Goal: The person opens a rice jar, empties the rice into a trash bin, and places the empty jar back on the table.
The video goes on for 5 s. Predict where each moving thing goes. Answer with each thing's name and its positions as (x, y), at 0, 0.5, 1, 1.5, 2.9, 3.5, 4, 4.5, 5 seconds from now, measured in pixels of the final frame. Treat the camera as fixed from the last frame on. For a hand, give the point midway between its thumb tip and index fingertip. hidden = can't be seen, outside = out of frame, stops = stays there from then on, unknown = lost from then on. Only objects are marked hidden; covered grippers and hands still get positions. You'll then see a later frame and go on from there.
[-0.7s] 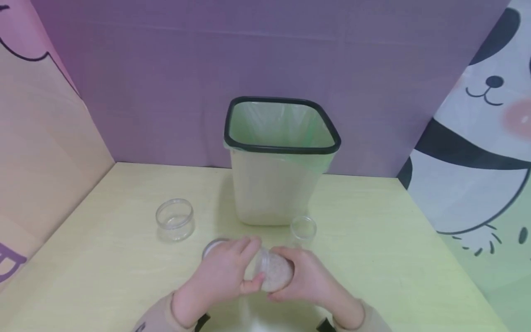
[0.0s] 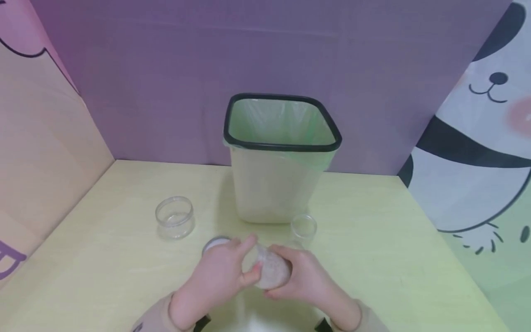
clear plastic rice jar: (270, 268) (267, 264) (272, 257) (271, 257) (269, 263) (267, 267) (264, 269) (270, 260) (267, 263)
large clear jar lid: (252, 260) (250, 255) (253, 248) (252, 249) (247, 257) (245, 260) (246, 258) stops
left hand: (261, 249) (253, 250) (258, 244) (255, 247) (261, 250) (259, 259) (249, 259) (256, 253) (256, 255)
right hand: (267, 273) (265, 269) (270, 261) (270, 260) (268, 265) (263, 271) (262, 272) (269, 263) (268, 265)

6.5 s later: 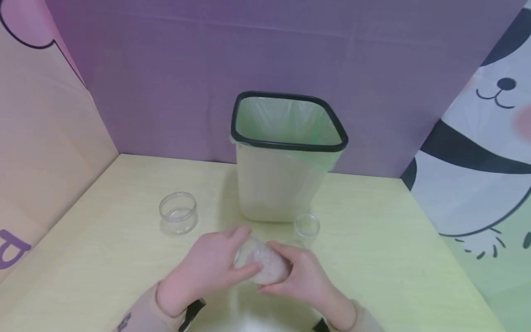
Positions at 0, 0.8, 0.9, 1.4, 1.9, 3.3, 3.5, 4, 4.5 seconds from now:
clear plastic rice jar: (266, 264) (266, 262) (268, 259) (269, 259) (269, 258) (269, 258) (269, 258) (274, 249) (307, 236)
large clear jar lid: (248, 254) (246, 253) (249, 250) (249, 252) (249, 250) (247, 247) (246, 246) (244, 233) (248, 242)
left hand: (257, 251) (255, 252) (257, 249) (258, 251) (259, 247) (254, 244) (256, 244) (251, 232) (256, 242)
right hand: (265, 266) (266, 265) (268, 263) (269, 263) (270, 262) (268, 264) (269, 264) (274, 256) (307, 235)

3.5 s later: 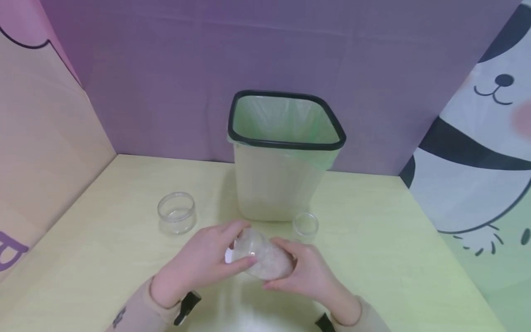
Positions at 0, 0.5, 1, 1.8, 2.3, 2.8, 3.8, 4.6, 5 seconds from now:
clear plastic rice jar: (268, 257) (273, 248) (305, 235) (396, 203) (400, 203) (406, 203) (396, 203) stops
large clear jar lid: (245, 246) (243, 233) (246, 242) (274, 279) (331, 283) (337, 262) hidden (339, 253) (339, 253)
left hand: (255, 243) (249, 232) (254, 241) (286, 274) (339, 281) (344, 262) (338, 255) (319, 239) (267, 192)
right hand: (268, 263) (273, 255) (306, 235) (393, 200) (396, 201) (405, 201) (393, 201) stops

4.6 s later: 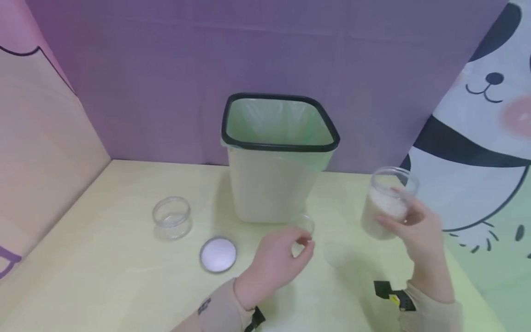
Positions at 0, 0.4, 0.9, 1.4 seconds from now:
clear plastic rice jar: (388, 204) (388, 203) (380, 206) (371, 206)
left hand: (315, 240) (262, 194) (237, 148) (243, 139)
right hand: (384, 202) (385, 201) (375, 203) (367, 205)

